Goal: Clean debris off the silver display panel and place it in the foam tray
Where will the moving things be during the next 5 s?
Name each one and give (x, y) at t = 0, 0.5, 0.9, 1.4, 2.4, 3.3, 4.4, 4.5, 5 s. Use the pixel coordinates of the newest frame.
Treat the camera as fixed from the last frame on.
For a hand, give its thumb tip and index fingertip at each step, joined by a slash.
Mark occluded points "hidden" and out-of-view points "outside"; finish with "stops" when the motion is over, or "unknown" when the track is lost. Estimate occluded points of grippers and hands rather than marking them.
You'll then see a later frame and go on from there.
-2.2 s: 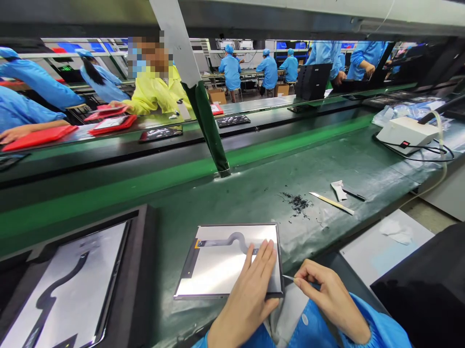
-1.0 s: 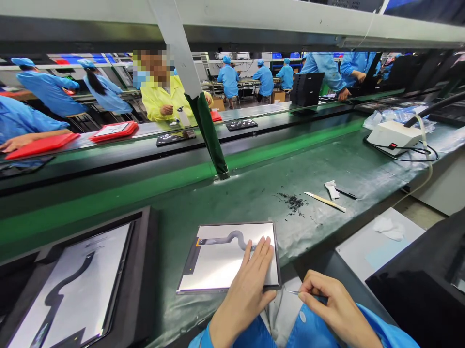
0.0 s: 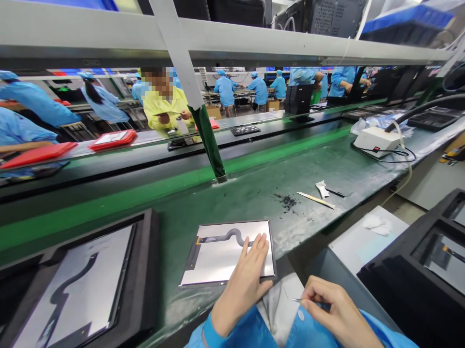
metal tweezers: (308, 303) (313, 315) (318, 324) (324, 328) (314, 246) (301, 257) (287, 272) stops
left hand: (260, 276)/(272, 240) (258, 274)/(271, 240) (261, 273)/(272, 241) (261, 272)/(271, 240) (280, 218)/(278, 225) (274, 221)/(275, 200) (246, 292)/(270, 250) stops
right hand: (300, 296)/(309, 312) (305, 309)/(315, 325) (309, 319)/(320, 336) (318, 320)/(328, 337) (310, 247)/(308, 245) (299, 255)/(294, 256) (285, 272)/(283, 277) stops

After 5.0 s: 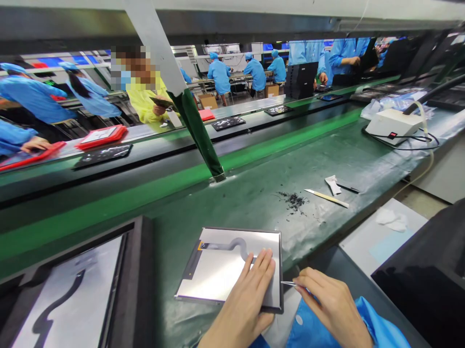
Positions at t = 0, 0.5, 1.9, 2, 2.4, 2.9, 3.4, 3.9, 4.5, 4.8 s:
metal tweezers: (298, 284) (299, 281) (298, 282) (298, 281) (299, 271) (303, 244) (306, 216) (308, 194) (310, 246) (315, 266)
left hand: (253, 305)/(278, 261) (253, 305)/(278, 262) (252, 306)/(277, 263) (252, 307)/(277, 262) (253, 306)/(278, 262) (253, 307)/(277, 261) (254, 307)/(277, 261) (253, 307)/(276, 261) (278, 295)/(279, 261) (279, 265)/(284, 267)
right hand: (297, 285)/(293, 289) (299, 280)/(296, 287) (300, 281)/(296, 288) (300, 280)/(297, 287) (301, 269)/(298, 274) (305, 243)/(301, 247) (306, 215)/(304, 220) (307, 190)/(305, 197) (306, 242)/(302, 244) (314, 267)/(311, 268)

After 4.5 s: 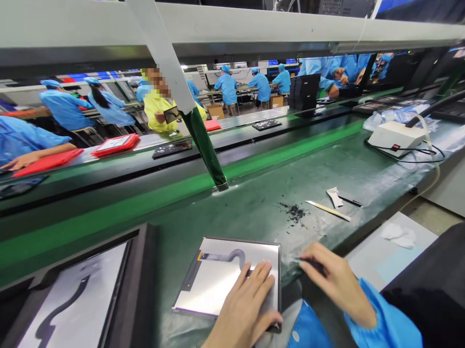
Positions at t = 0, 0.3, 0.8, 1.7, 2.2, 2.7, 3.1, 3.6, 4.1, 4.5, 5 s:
metal tweezers: (309, 261) (314, 283) (298, 281) (296, 277) (300, 257) (303, 230) (305, 212) (307, 194) (309, 180) (312, 173) (312, 185)
left hand: (277, 312)/(277, 275) (278, 280)/(283, 282) (273, 261)/(276, 272) (271, 268)/(279, 252) (270, 268)/(278, 246) (271, 268)/(273, 242) (270, 268)/(273, 241) (270, 269)/(273, 241) (270, 270)/(272, 242) (270, 269)/(271, 242) (271, 263)/(278, 241)
right hand: (305, 257)/(302, 258) (314, 283)/(310, 284) (300, 283)/(296, 284) (298, 276)/(295, 283) (301, 256)/(297, 263) (303, 228)/(301, 235) (304, 209)/(304, 217) (306, 191)/(305, 198) (308, 178)/(307, 185) (310, 173)/(310, 178) (311, 184)/(310, 190)

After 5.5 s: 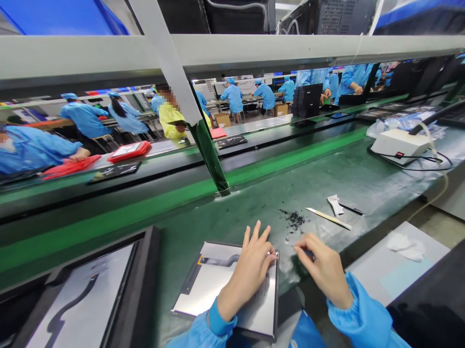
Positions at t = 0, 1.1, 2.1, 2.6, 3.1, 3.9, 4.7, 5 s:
silver display panel with flex cable: (231, 286) (231, 286) (231, 286) (231, 286) (231, 286) (231, 286) (233, 270) (233, 272)
metal tweezers: (300, 247) (291, 265) (292, 263) (297, 244) (296, 228) (296, 214) (306, 273) (303, 277)
left hand: (268, 253)/(272, 260) (270, 253)/(272, 259) (275, 278)/(275, 252) (276, 278)/(274, 250) (274, 278)/(275, 250) (271, 278)/(273, 255) (270, 293)/(279, 273) (269, 277)/(276, 288)
right hand: (298, 243)/(297, 252) (290, 260)/(289, 268) (288, 255)/(291, 269) (290, 239)/(294, 253) (291, 223)/(295, 236) (292, 206)/(296, 220) (300, 268)/(302, 285) (297, 274)/(295, 285)

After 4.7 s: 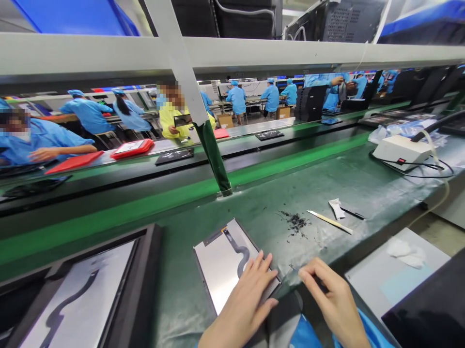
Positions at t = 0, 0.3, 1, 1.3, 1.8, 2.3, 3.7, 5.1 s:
metal tweezers: (308, 276) (304, 279) (286, 304) (289, 305) (288, 306) (290, 303) (295, 272) (309, 288)
left hand: (270, 294)/(280, 275) (270, 278)/(277, 289) (264, 289)/(272, 296) (274, 283)/(279, 292) (266, 293)/(271, 269) (266, 292)/(270, 269) (266, 293)/(270, 267) (278, 238)/(280, 217)
right hand: (302, 270)/(303, 287) (299, 276)/(296, 287) (286, 299)/(283, 317) (282, 305)/(285, 319) (287, 300)/(282, 318) (289, 297)/(284, 314) (291, 269)/(294, 285) (303, 288)/(301, 294)

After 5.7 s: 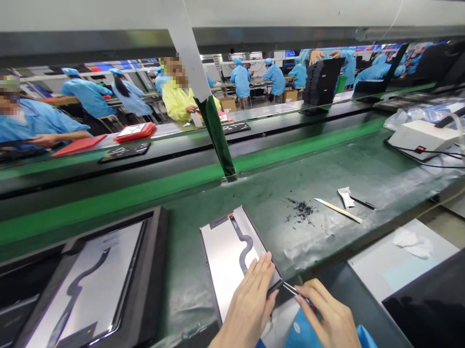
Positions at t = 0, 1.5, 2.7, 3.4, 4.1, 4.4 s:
metal tweezers: (298, 294) (292, 295) (289, 295) (290, 288) (288, 275) (286, 264)
left hand: (272, 285)/(276, 264) (265, 292)/(273, 273) stops
right hand: (298, 297)/(291, 292) (291, 292)/(295, 310) (285, 289)/(291, 305) (285, 282)/(290, 299) (283, 274)/(295, 289) (280, 262)/(292, 276)

